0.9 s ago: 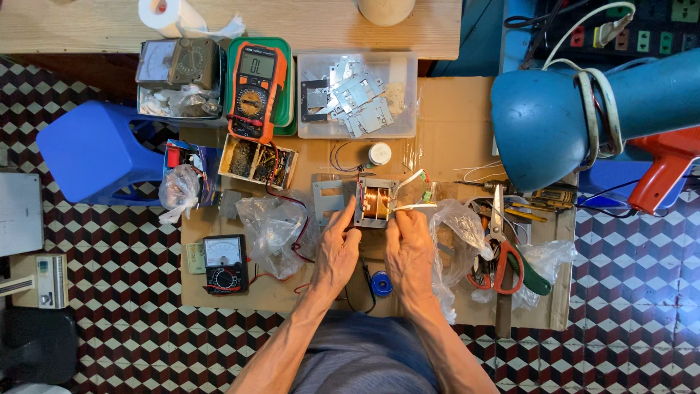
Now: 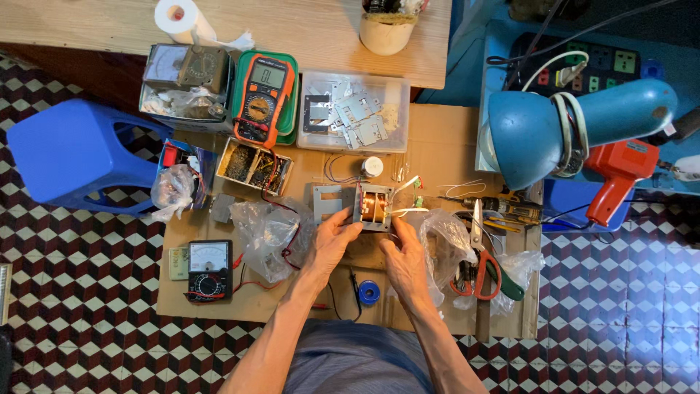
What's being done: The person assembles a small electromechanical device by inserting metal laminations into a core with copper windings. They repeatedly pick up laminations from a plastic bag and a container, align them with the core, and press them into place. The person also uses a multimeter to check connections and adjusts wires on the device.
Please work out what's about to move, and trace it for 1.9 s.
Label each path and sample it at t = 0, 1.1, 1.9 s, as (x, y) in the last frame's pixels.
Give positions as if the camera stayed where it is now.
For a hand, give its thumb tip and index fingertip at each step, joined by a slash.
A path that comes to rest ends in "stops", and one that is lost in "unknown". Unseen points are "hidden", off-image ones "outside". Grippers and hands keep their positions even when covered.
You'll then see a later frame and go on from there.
small transformer with copper windings: (373, 207) (370, 212) (347, 214)
left hand: (359, 225)/(354, 208) (353, 228)/(360, 218) (313, 233)/(326, 233)
right hand: (385, 240)/(389, 215) (404, 238)/(405, 226) (380, 256)/(384, 240)

